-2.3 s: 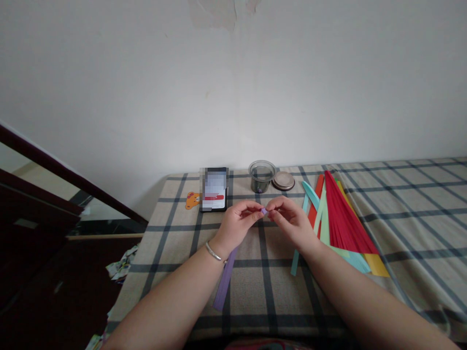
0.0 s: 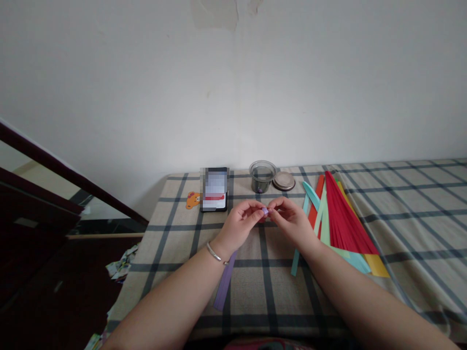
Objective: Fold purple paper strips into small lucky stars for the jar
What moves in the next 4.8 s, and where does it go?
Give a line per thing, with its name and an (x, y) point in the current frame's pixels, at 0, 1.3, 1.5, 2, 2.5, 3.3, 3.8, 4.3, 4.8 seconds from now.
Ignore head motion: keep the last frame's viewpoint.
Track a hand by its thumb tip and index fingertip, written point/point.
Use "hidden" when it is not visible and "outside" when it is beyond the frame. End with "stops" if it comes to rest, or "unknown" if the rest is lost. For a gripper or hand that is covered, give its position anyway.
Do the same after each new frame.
small purple paper star: (266, 211) (264, 211) (263, 212) (264, 210) (265, 211) (263, 209) (264, 209) (276, 179) (259, 186)
left hand: (264, 212)/(265, 209) (264, 212)/(263, 211) (265, 213)/(262, 213) (264, 211)/(262, 209) (265, 214)/(264, 211) (259, 209)/(261, 209) (259, 210)/(261, 209) (252, 207)/(254, 204) (251, 213)/(256, 198)
right hand: (268, 210)/(269, 211) (267, 212)/(268, 214) (267, 212)/(268, 215) (267, 211)/(266, 213) (268, 213)/(268, 214) (267, 214)/(266, 212) (266, 213)/(267, 211) (275, 181)/(278, 182) (269, 178)/(270, 177)

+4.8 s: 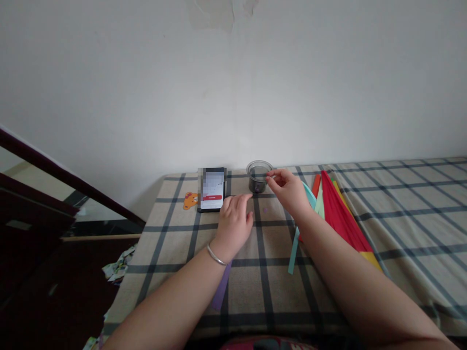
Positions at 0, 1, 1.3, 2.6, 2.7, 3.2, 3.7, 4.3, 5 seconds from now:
bunch of purple paper strips: (222, 284) (234, 258) (235, 256) (237, 251) (236, 251) (235, 257) (231, 266) (230, 274) (228, 279)
left hand: (249, 213)/(253, 198) (260, 207)/(255, 209) (263, 210)/(259, 209) (260, 210)/(260, 208) (260, 210)/(260, 208) (255, 210)/(258, 211) (256, 209)/(257, 211) (253, 205)/(252, 205) (258, 212)/(260, 210)
right hand: (266, 178)/(267, 177) (263, 208)/(258, 204) (261, 208)/(260, 208) (262, 207)/(261, 208) (261, 208)/(262, 208) stops

